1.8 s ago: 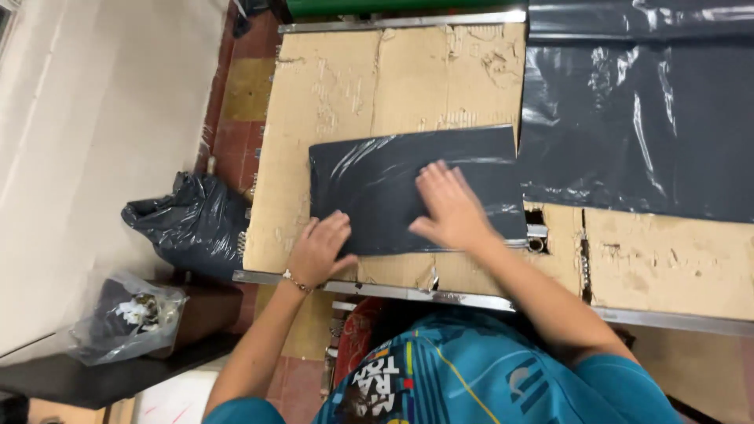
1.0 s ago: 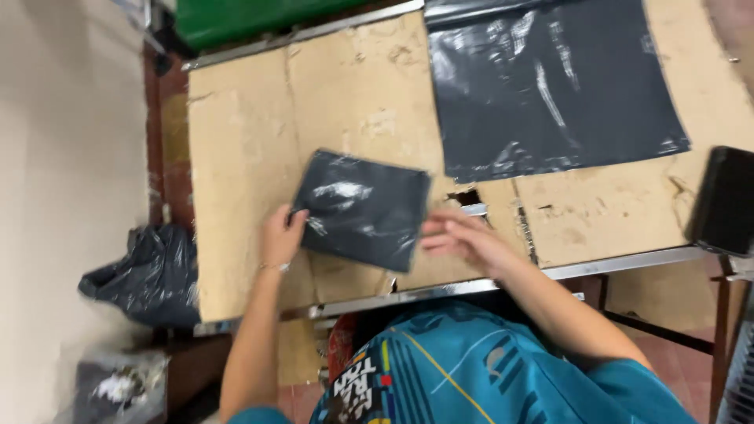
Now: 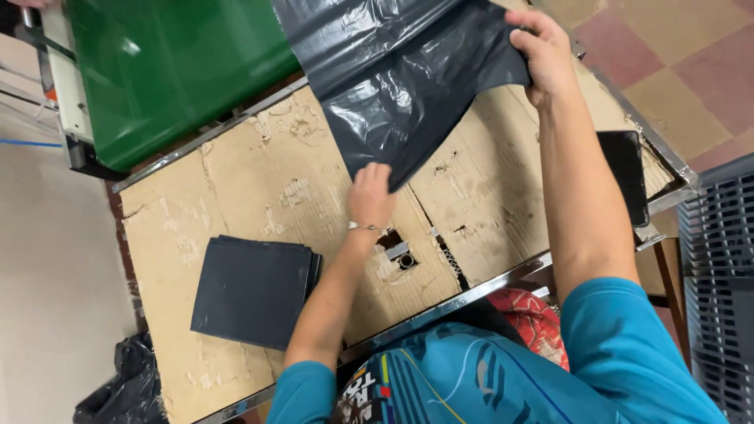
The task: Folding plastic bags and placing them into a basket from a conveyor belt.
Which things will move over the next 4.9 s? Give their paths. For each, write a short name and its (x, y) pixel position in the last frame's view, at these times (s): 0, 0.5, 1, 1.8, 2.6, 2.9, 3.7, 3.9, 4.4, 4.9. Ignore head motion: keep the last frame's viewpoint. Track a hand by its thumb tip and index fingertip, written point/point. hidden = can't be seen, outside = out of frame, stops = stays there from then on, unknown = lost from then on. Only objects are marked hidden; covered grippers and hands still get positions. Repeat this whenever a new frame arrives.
black plastic bag: (395, 65) (420, 243) (401, 163) (397, 167) (414, 176) (424, 206) (432, 209) (463, 217) (487, 200) (396, 227)
left hand: (390, 190)/(389, 171) (346, 418)/(363, 421) (236, 157)/(277, 155) (339, 178)/(318, 161) (303, 170)/(336, 160) (283, 180)/(322, 174) (425, 284)/(423, 283) (439, 201)/(441, 214) (438, 171)/(421, 169) (337, 265)/(314, 260)
right hand: (514, 40)/(515, 19) (666, 282)/(657, 262) (478, 45)/(490, 32) (435, 63)/(461, 42) (456, 86)/(463, 74) (509, 195)/(502, 189) (420, 292)/(412, 266) (472, 282)/(479, 288) (523, 234)/(510, 242) (419, 241)/(420, 216)

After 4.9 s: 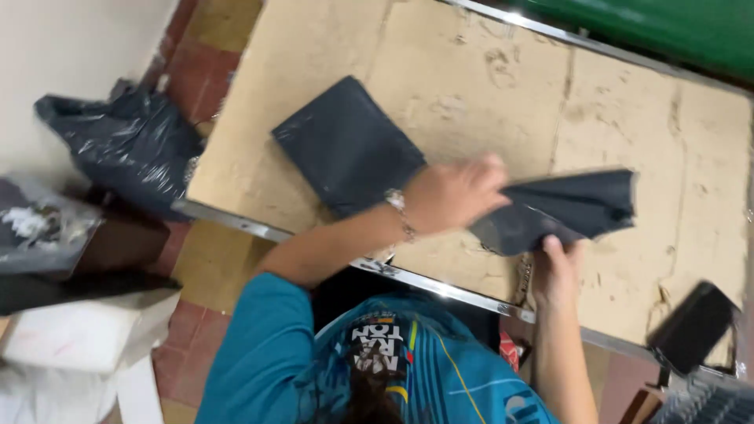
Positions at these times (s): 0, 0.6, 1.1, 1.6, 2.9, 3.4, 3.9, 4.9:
black plastic bag: (554, 210) (358, 147) (371, 142) (373, 163) outside outside hidden hidden
left hand: (503, 196)/(496, 175) (319, 102)/(306, 94) (357, 125)/(336, 90) (366, 119)/(358, 97) unknown
right hand: (539, 235)/(556, 217) (385, 183)/(402, 171) (329, 231)/(331, 186) (391, 174)/(438, 132) outside outside outside (507, 171)/(507, 164)

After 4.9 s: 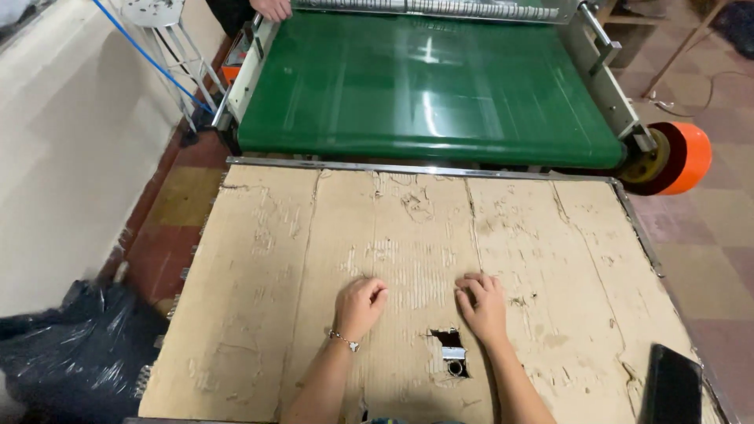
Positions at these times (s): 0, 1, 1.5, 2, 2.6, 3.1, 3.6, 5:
black plastic bag: hidden (340, 58) (329, 148) (283, 341) (321, 248) (327, 262) (322, 270) (317, 304)
black plastic bag: hidden (494, 66) (513, 162) (507, 209) stops
left hand: (386, 291)/(384, 290) (333, 163)/(341, 167) (309, 241)/(317, 251) outside (249, 269)/(215, 263) (239, 340)/(229, 342) (242, 343)/(223, 346) (208, 241)/(258, 246)
right hand: (458, 293)/(456, 287) (485, 167)/(470, 171) (492, 277)/(492, 282) (380, 396)/(377, 396) (405, 220)/(406, 227) (414, 322)/(414, 316) (432, 310)/(437, 306) (403, 302)/(401, 301)

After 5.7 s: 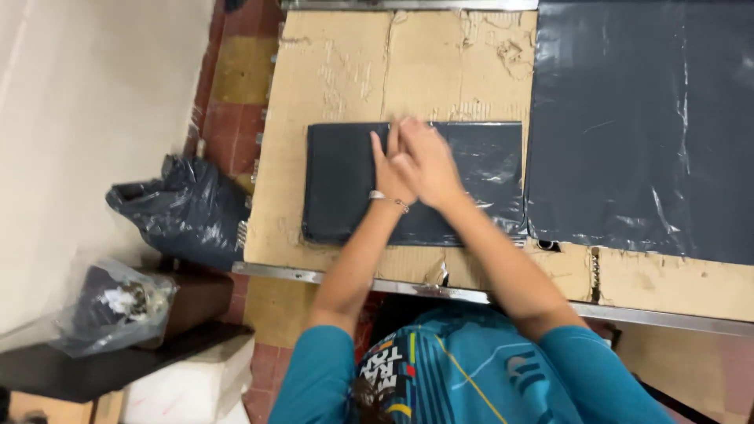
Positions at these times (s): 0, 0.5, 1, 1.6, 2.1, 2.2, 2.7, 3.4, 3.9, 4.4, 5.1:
black plastic bag: (415, 185) (414, 184) (417, 210) (386, 188) stops
black plastic bag: (646, 106) (646, 106) (646, 106) (646, 106) (666, 104) (666, 97) (732, 90) (650, 175) (573, 144) (575, 147) (599, 187)
left hand: (416, 159)/(412, 130) (354, 248)/(344, 218) (375, 191)/(382, 219) (351, 170)/(331, 156) (582, 241)/(588, 190) (587, 246)/(589, 189) (590, 210)/(576, 227) (486, 25)/(542, 37) (506, 105)/(501, 87) (582, 175)/(592, 134) (465, 125)/(481, 108)
right hand: (396, 159)/(403, 129) (429, 194)/(445, 157) (428, 260)/(427, 269) (629, 207)/(637, 197) (721, 205)/outside (724, 204)/outside outside outside (704, 56)/(721, 55) (704, 58)/(722, 61) (750, 204)/outside

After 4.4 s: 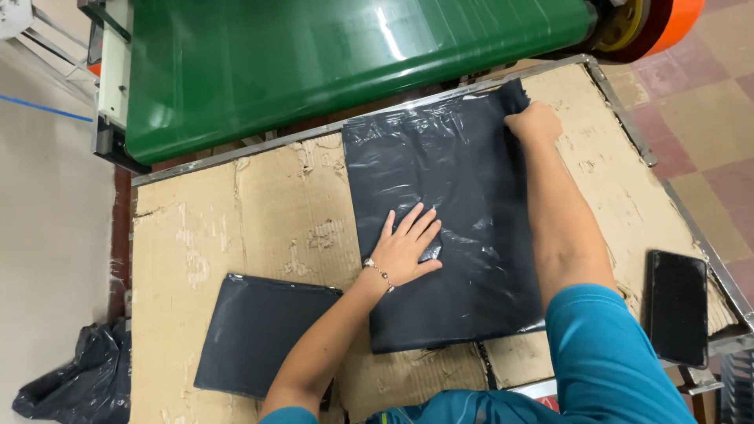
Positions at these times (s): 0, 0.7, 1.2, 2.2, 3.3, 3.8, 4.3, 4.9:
black plastic bag: (445, 221) (474, 257) (475, 256) (514, 277) (503, 308) (281, 316) (281, 314) (286, 351)
left hand: (442, 265)/(438, 223) (341, 233)/(351, 213) (352, 239)/(346, 228) (491, 299)/(493, 292) (413, 365)/(395, 349) (203, 335)/(195, 338) (261, 344)/(214, 324) (254, 330)/(240, 315)
right hand: (512, 122)/(528, 119) (578, 261)/(582, 258) (600, 244)/(598, 238) (505, 361)/(500, 347) (488, 328)/(499, 316) (316, 349)/(316, 335) outside/(255, 387) (303, 358)/(315, 296)

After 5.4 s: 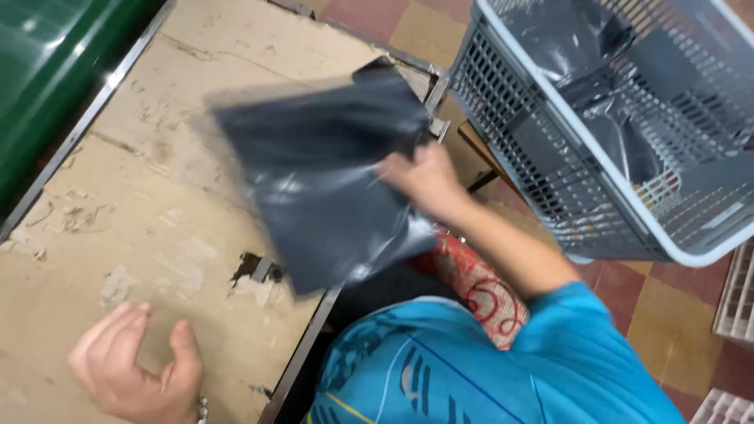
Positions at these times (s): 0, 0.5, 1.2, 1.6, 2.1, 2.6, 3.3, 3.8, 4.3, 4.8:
black plastic bag: (324, 183) outside (565, 14) hidden hidden hidden hidden hidden hidden hidden
black plastic bag: hidden hidden hidden hidden hidden hidden outside outside (100, 108) (100, 108)
left hand: (179, 319)/(142, 320) (196, 298)/(189, 293) (203, 287)/(202, 285) (190, 301)/(189, 298) (161, 311)/(161, 310) (164, 301)/(161, 300) outside outside outside outside
right hand: (377, 166)/(401, 160) (623, 12)/(626, 6) (532, 57)/(552, 30) (495, 0)/(505, 11) (214, 245)/(194, 228) (198, 243)/(189, 235) (74, 108)/(74, 118) (133, 106)/(143, 112) (154, 339)/(111, 311) (231, 295)/(213, 287)

